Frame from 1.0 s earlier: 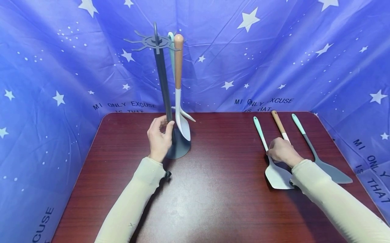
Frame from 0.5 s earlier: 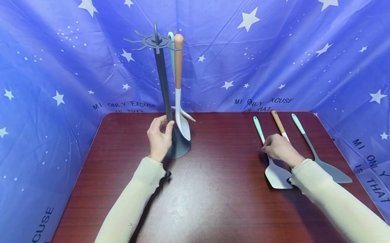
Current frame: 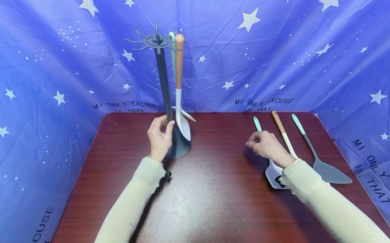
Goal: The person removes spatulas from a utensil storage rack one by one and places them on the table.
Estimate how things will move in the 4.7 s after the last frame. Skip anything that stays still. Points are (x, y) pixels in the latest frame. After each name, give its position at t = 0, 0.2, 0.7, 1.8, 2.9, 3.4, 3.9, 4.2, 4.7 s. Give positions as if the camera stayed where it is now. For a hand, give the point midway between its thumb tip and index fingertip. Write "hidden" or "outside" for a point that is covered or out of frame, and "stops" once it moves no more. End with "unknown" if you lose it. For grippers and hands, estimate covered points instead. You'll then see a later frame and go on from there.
white spatula with wooden handle: (179, 97) (179, 97) (179, 97) (179, 97) (178, 98) (180, 102) (180, 109) (180, 112) (183, 113)
right hand: (254, 145) (247, 142) (230, 138) (200, 121) (183, 104) (184, 111) (185, 117) (184, 120) (187, 122)

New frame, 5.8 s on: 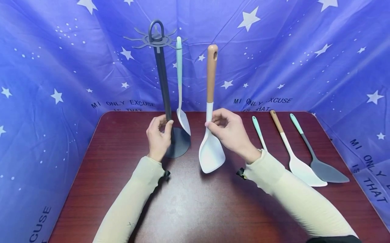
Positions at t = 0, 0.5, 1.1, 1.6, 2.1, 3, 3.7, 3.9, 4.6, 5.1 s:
white spatula with wooden handle: (210, 113) (218, 118) (230, 125) (236, 133) (240, 138) (241, 142) (240, 144) stops
right hand: (212, 121) (222, 126) (235, 130) (242, 136) (246, 140) (248, 145) stops

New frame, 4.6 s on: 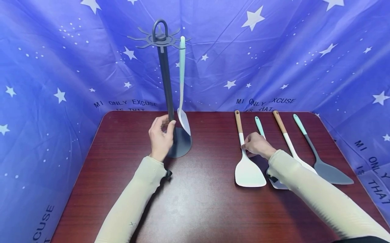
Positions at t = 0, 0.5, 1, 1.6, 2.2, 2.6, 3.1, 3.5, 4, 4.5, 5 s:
wide white spatula with mint handle: (182, 91) (182, 91) (182, 91) (182, 91) (182, 91) (182, 91) (182, 91) (183, 93) (184, 97) (185, 100) (185, 101)
right hand: (249, 148) (250, 147) (241, 146) (222, 143) (207, 122) (194, 112) (187, 102) (185, 105) (186, 109) (187, 112) (187, 114)

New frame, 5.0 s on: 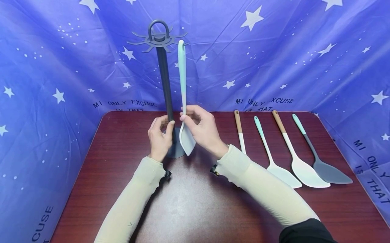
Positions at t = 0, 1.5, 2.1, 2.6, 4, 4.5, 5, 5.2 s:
wide white spatula with mint handle: (184, 101) (205, 115) (209, 123) (213, 128) (217, 139) (218, 141) stops
right hand: (186, 114) (207, 123) (212, 129) (216, 133) (222, 143) (223, 143) (222, 145) (222, 147)

